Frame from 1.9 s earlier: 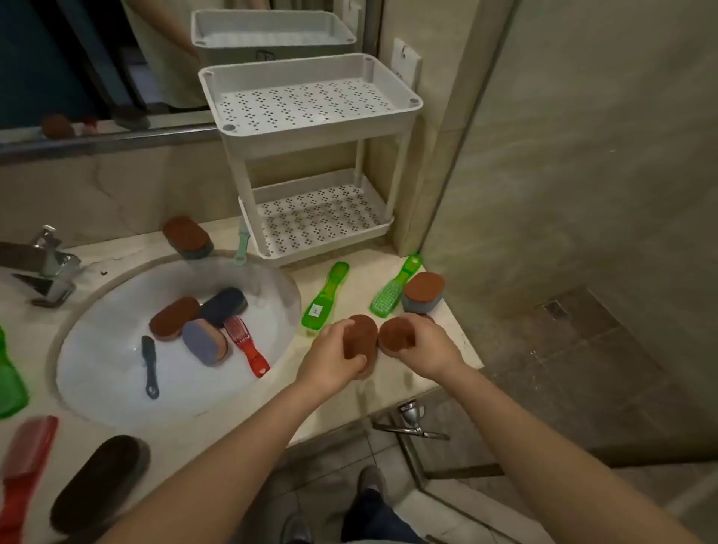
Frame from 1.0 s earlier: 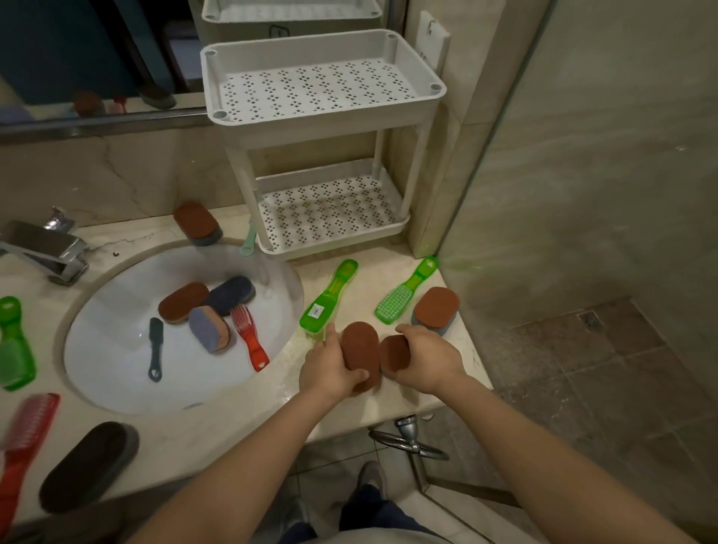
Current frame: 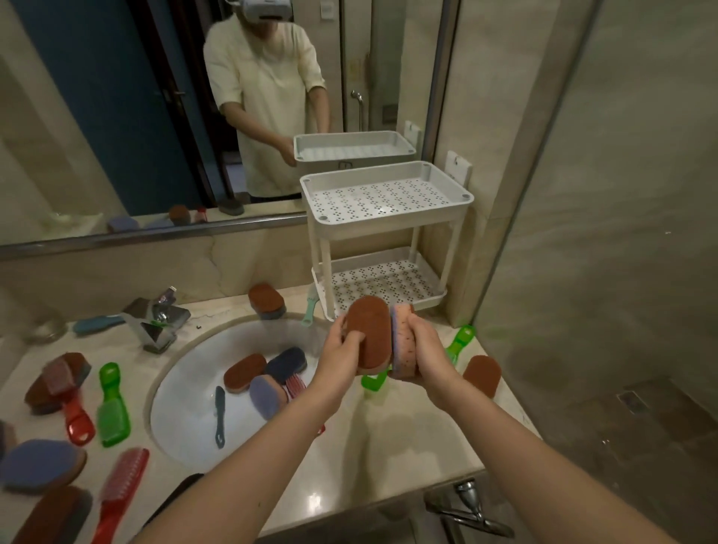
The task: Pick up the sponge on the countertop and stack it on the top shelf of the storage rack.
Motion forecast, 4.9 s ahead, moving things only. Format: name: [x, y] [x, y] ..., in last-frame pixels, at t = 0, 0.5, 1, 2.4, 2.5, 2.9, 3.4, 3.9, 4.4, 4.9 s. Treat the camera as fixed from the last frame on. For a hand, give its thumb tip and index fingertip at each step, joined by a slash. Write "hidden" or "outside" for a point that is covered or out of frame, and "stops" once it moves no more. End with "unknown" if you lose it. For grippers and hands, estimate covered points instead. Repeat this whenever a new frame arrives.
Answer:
brown-topped pink sponge: [368, 334] [353, 265] [369, 204] [391, 179] stops
brown-topped pink sponge: [404, 340] [393, 275] [409, 205] [416, 175] [415, 176] [416, 176] [416, 174] [422, 179] stops
left hand: [357, 330]/[352, 309] [346, 270]/[326, 249] [383, 232]/[354, 175] [411, 183]/[386, 173] [410, 184]/[384, 175] [409, 189]/[388, 172] [413, 186]/[398, 172] [424, 177]/[428, 158] [438, 278]/[446, 255] [456, 365]/[461, 347]
right hand: [410, 317]/[399, 322] [389, 270]/[395, 261] [410, 200]/[411, 177] [414, 180]/[419, 166] [414, 181]/[418, 167] [421, 182]/[417, 169] [424, 177]/[416, 172] [449, 184]/[435, 176] [470, 284]/[459, 272] [489, 375]/[482, 361]

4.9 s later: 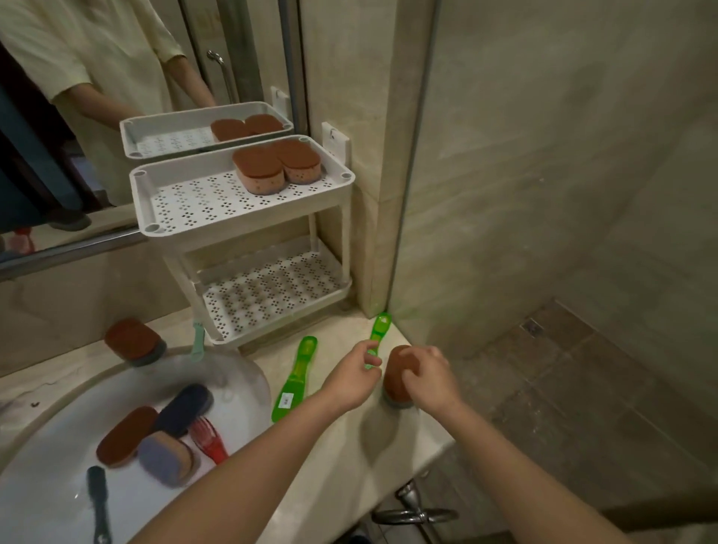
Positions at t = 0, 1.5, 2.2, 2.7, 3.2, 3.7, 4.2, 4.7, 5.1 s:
brown-topped blue sponge: [401, 375] [279, 392] [122, 436] [89, 399] [88, 408] [98, 404] [54, 357] outside [15, 295]
brown-topped blue sponge: [135, 341] [135, 341] [135, 341] [135, 341] [132, 341] [135, 341] [102, 321] [75, 289] [111, 237]
left hand: [373, 371]/[376, 346] [259, 385]/[259, 394] [86, 448]/[83, 437] [58, 398]/[55, 398] [65, 401]/[53, 403] [77, 400]/[66, 402] [46, 350]/[2, 353] [26, 358]/outside [48, 328]/outside
right hand: [408, 372]/[400, 355] [285, 402]/[275, 379] [111, 443]/[108, 419] [117, 365]/[113, 350] [122, 365]/[121, 332] [123, 354]/[124, 328] [76, 321]/[89, 303] [28, 310]/[53, 273] [61, 259]/[80, 224]

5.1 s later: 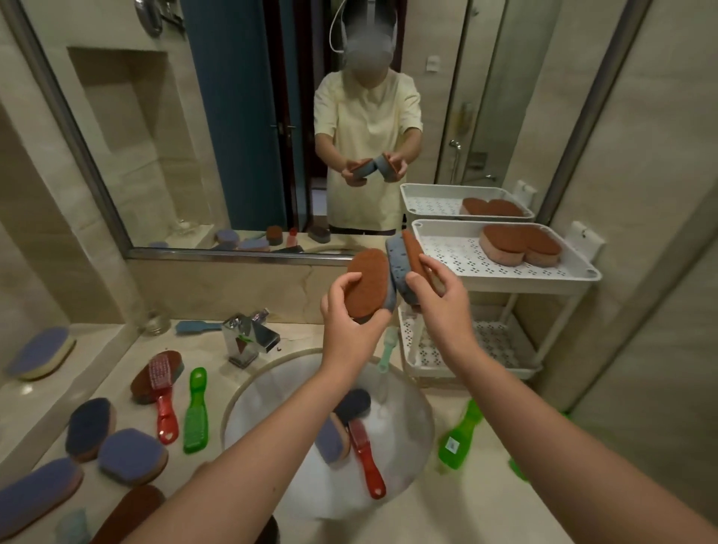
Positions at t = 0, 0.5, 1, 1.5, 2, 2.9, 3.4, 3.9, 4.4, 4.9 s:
brown-topped blue sponge: [369, 284] [448, 239] [449, 236] [444, 240] stops
brown-topped blue sponge: [407, 265] [479, 229] [482, 235] [476, 243] stops
brown and dark blue sponge: [269, 532] [269, 532] [269, 532] [269, 532] [269, 532] [269, 532] [269, 532] [269, 532] [254, 535] outside
left hand: [388, 311]/[365, 273] [468, 255]/[437, 237] [468, 246]/[436, 231] [456, 252]/[435, 230] [447, 250]/[450, 240] [449, 260]/[439, 244] [372, 332]/[368, 312] [281, 424]/[280, 397] [241, 535]/[238, 509] outside/[226, 537]
right hand: [408, 273]/[418, 255] [490, 227]/[487, 220] [486, 229]/[486, 221] [477, 257]/[471, 238] [482, 252]/[478, 238] [483, 251]/[472, 241] [408, 313]/[391, 299] [316, 398]/[294, 388] [266, 522]/[244, 499] outside/[231, 527]

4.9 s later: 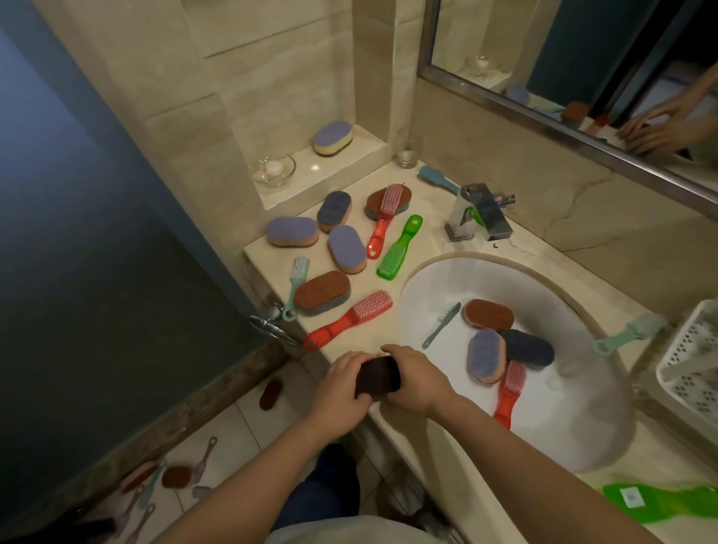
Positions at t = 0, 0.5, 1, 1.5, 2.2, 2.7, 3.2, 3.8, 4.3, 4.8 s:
brown and dark blue sponge: [377, 377] [365, 337] [307, 283] [297, 263] [398, 220] [590, 226] outside outside outside outside
brown and dark blue sponge: [322, 293] [322, 293] [319, 292] [315, 291] [433, 228] [653, 248] outside outside outside outside
left hand: [365, 392]/[372, 353] [366, 360]/[358, 309] [309, 298]/[289, 268] [297, 273]/[278, 245] [395, 220]/[386, 199] [603, 226]/[593, 203] outside outside outside outside
right hand: [376, 393]/[378, 350] [368, 303]/[375, 336] [342, 280]/[335, 281] [316, 299]/[317, 269] [440, 225]/[424, 232] [665, 242]/[655, 228] outside outside outside outside

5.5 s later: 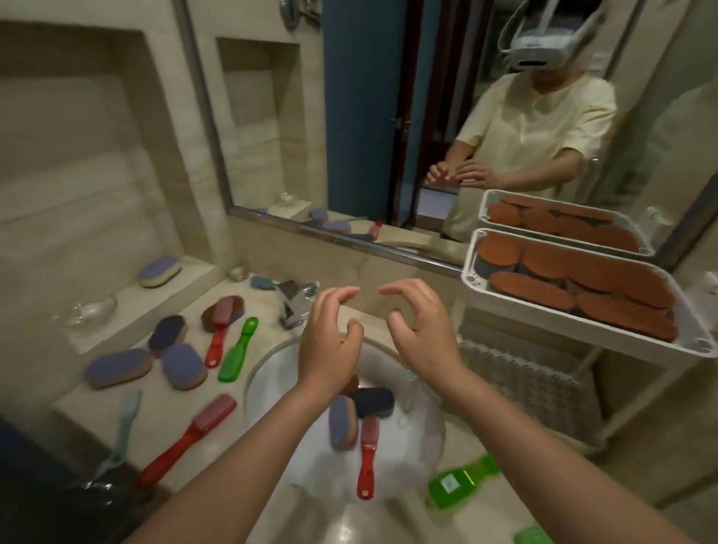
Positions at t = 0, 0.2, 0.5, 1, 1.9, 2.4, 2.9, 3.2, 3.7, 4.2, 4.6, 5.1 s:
purple, pink and brown sponge: [118, 368] [118, 368] [118, 368] [118, 368] [129, 365] [168, 335] [270, 327] [324, 309] [405, 249] [504, 228] [515, 221] [509, 230]
purple, pink and brown sponge: [184, 367] [184, 367] [184, 367] [184, 367] [183, 363] [207, 341] [305, 338] [363, 317] [456, 260] [565, 241] [570, 233] [568, 236]
left hand: [354, 320]/[360, 290] [293, 331]/[298, 298] [212, 337]/[213, 310] [144, 355]/[142, 334] [125, 372]/[131, 358] [155, 308]/[164, 321] [264, 309]/[262, 310] [321, 297]/[319, 295] [395, 235]/[394, 221] [521, 229]/[484, 191] [545, 245]/[504, 195] [531, 239]/[507, 208]
right hand: [394, 311]/[377, 291] [328, 317]/[312, 304] [249, 323]/[232, 311] [167, 349]/[169, 330] [166, 369]/[180, 341] [214, 324]/[198, 331] [310, 316]/[315, 313] [368, 307]/[374, 293] [431, 268]/[476, 230] [528, 258]/[567, 216] [544, 253]/[575, 212] [547, 246]/[579, 221]

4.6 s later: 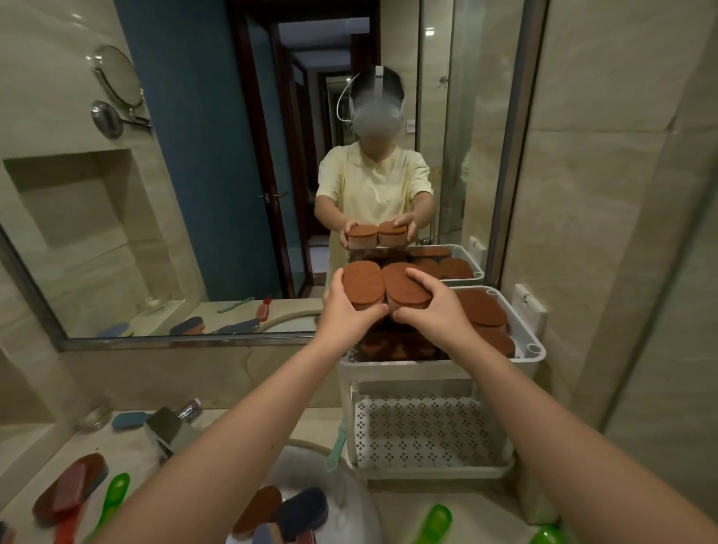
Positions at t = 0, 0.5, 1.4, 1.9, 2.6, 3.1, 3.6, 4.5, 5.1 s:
purple, pink and brown sponge: [406, 286] [410, 285] [399, 295] [399, 295] [378, 307] hidden hidden hidden hidden
left hand: [390, 303]/[345, 265] [382, 298]/[355, 272] [380, 308]/[354, 281] [380, 306]/[337, 280] [210, 395]/[204, 369] [70, 484]/[71, 458] outside outside outside
right hand: [391, 311]/[405, 266] [397, 299]/[415, 269] [388, 311]/[408, 280] [391, 300]/[414, 266] [236, 376]/[239, 333] [107, 457]/[108, 417] outside/[0, 466] outside/[7, 508] outside/[7, 434]

